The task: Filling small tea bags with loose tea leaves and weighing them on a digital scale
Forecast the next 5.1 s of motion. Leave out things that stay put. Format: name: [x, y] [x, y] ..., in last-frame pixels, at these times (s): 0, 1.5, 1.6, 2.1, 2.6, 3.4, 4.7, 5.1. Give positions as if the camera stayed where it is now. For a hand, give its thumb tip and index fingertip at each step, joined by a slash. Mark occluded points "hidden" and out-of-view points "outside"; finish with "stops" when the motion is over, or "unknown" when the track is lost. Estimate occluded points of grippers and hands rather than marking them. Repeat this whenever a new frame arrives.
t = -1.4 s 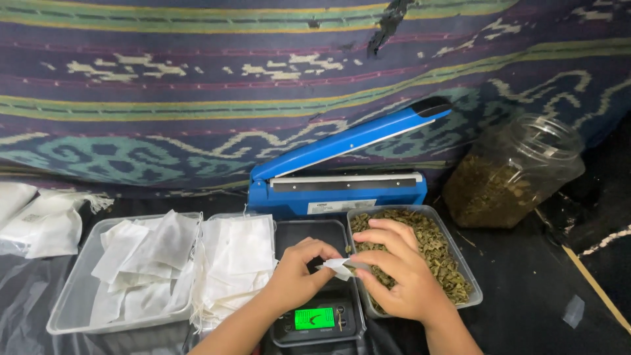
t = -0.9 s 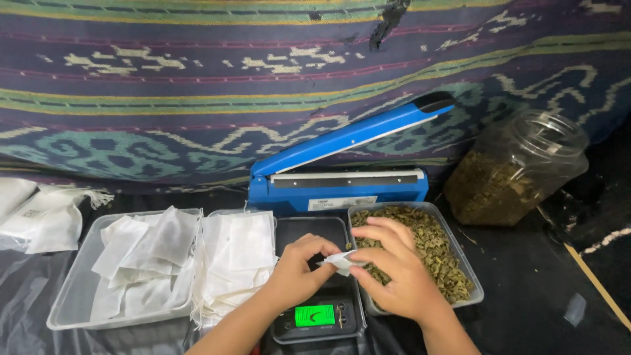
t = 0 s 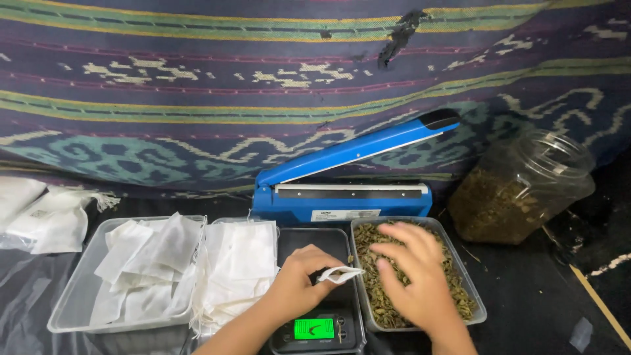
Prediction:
small white tea bag: [339, 275] [339, 279] [338, 279] [339, 284] [341, 284] [337, 285] [345, 268] [342, 262]
left hand: [343, 278]/[347, 272] [345, 288]/[346, 282] [345, 289]/[347, 281] [346, 292]/[348, 284] [346, 293]/[347, 286] [345, 294]/[350, 282] [336, 274]/[336, 271] [338, 269]/[340, 270]
right hand: [382, 261]/[373, 247] [366, 279]/[359, 272] [366, 275]/[359, 269] [365, 279]/[357, 270] [368, 277]/[359, 270] [359, 284]/[346, 267] [379, 265]/[382, 252] [387, 262]/[383, 266]

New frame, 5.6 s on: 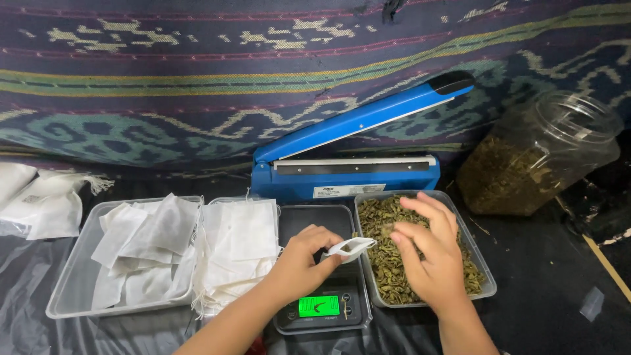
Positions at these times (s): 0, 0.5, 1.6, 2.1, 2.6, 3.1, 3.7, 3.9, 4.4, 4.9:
left hand: [344, 256]/[346, 252] [346, 259]/[348, 257] [342, 262]/[350, 258] [348, 262]/[351, 255] [339, 250]/[347, 247] [343, 255]/[346, 251] [349, 260]/[353, 245] [350, 255]/[358, 247] [357, 275]/[355, 246] [340, 257]/[356, 250]
right hand: [398, 235]/[391, 232] [372, 254]/[363, 243] [357, 272]/[352, 252] [374, 259]/[363, 254] [390, 250]/[390, 250] [376, 256]/[374, 247] [369, 250]/[366, 243] [370, 251]/[362, 246] [373, 254]/[366, 248] [362, 271]/[365, 243]

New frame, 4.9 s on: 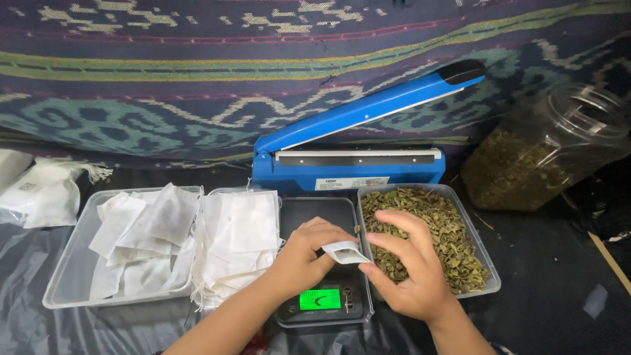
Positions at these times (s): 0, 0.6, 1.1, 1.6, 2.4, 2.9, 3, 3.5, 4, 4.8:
left hand: [343, 250]/[359, 244] [345, 259]/[359, 250] [356, 261]/[359, 245] [348, 253]/[354, 245] [349, 252]/[354, 243] [355, 256]/[355, 248] [354, 258]/[356, 248] [351, 258]/[355, 246] [356, 260]/[357, 248] [357, 262]/[359, 250]
right hand: [366, 265]/[369, 236] [367, 261]/[367, 246] [366, 259]/[365, 255] [367, 268]/[363, 264] [391, 240]/[392, 247] [399, 234]/[396, 231] [384, 245]/[385, 239] [363, 257]/[358, 245] [364, 255]/[362, 242] [363, 256]/[368, 255]

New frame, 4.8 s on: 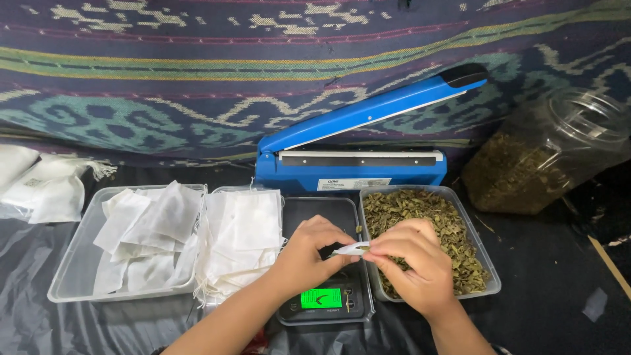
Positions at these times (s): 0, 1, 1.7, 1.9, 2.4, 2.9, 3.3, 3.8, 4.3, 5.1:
small white tea bag: [352, 249] [346, 224] [346, 227] [347, 228] [345, 232] [336, 217] [338, 221] [345, 229] [342, 234] [350, 243]
left hand: [358, 260]/[360, 248] [340, 230]/[345, 222] [338, 230]/[341, 224] [344, 236]/[344, 230] [345, 240]/[345, 234] [332, 221]/[331, 219] [334, 223]/[335, 221] [339, 233]/[341, 228] [344, 240]/[342, 236] [351, 256]/[353, 243]
right hand: [365, 254]/[369, 253] [387, 244]/[389, 243] [359, 261]/[362, 264] [371, 262]/[372, 262] [367, 234]/[367, 235] [362, 244]/[362, 227] [356, 234]/[357, 227] [389, 210]/[381, 202] [368, 232]/[357, 223] [360, 242]/[367, 247]

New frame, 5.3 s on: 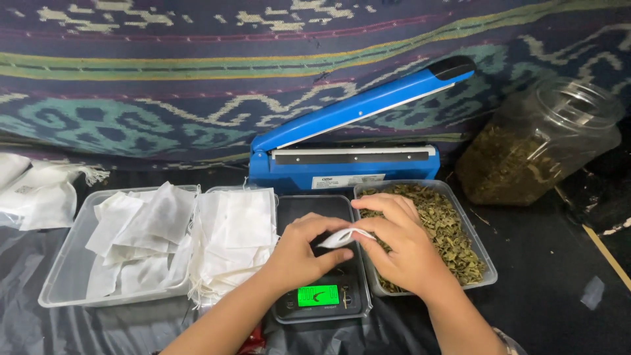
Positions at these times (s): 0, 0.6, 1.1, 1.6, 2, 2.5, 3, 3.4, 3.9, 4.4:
small white tea bag: [344, 238] [340, 241] [339, 240] [348, 243] [350, 235] [345, 229] [347, 230] [331, 207] [334, 210] [339, 228]
left hand: [351, 255]/[351, 228] [344, 247]/[347, 239] [341, 238]/[343, 223] [338, 244]/[344, 231] [338, 239]/[346, 229] [343, 240]/[344, 230] [344, 242]/[344, 233] [330, 222]/[332, 211] [332, 224]/[333, 216] [340, 237]/[343, 228]
right hand: [356, 234]/[351, 229] [350, 248]/[347, 246] [349, 251]/[349, 249] [395, 216]/[391, 210] [386, 230]/[385, 231] [376, 228]/[371, 222] [372, 224]/[370, 214] [355, 283]/[360, 280] [352, 276]/[360, 283] [360, 228]/[353, 223]

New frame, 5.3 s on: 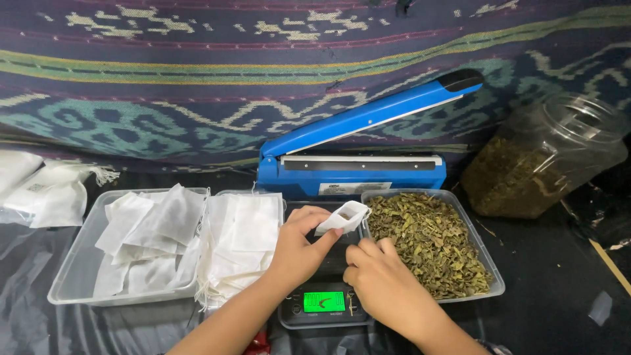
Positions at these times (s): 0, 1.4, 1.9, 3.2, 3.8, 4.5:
small white tea bag: [342, 218] [352, 239] [354, 245] [348, 243] [350, 229] [356, 238]
left hand: [338, 230]/[341, 224] [351, 249]/[354, 240] [358, 259]/[352, 248] [352, 254]/[351, 242] [345, 243]/[347, 229] [350, 249]/[348, 243]
right hand: [356, 278]/[357, 287] [367, 246]/[361, 238] [368, 247]/[361, 240] [371, 240]/[363, 238] [391, 242]/[391, 252] [411, 217]/[407, 215]

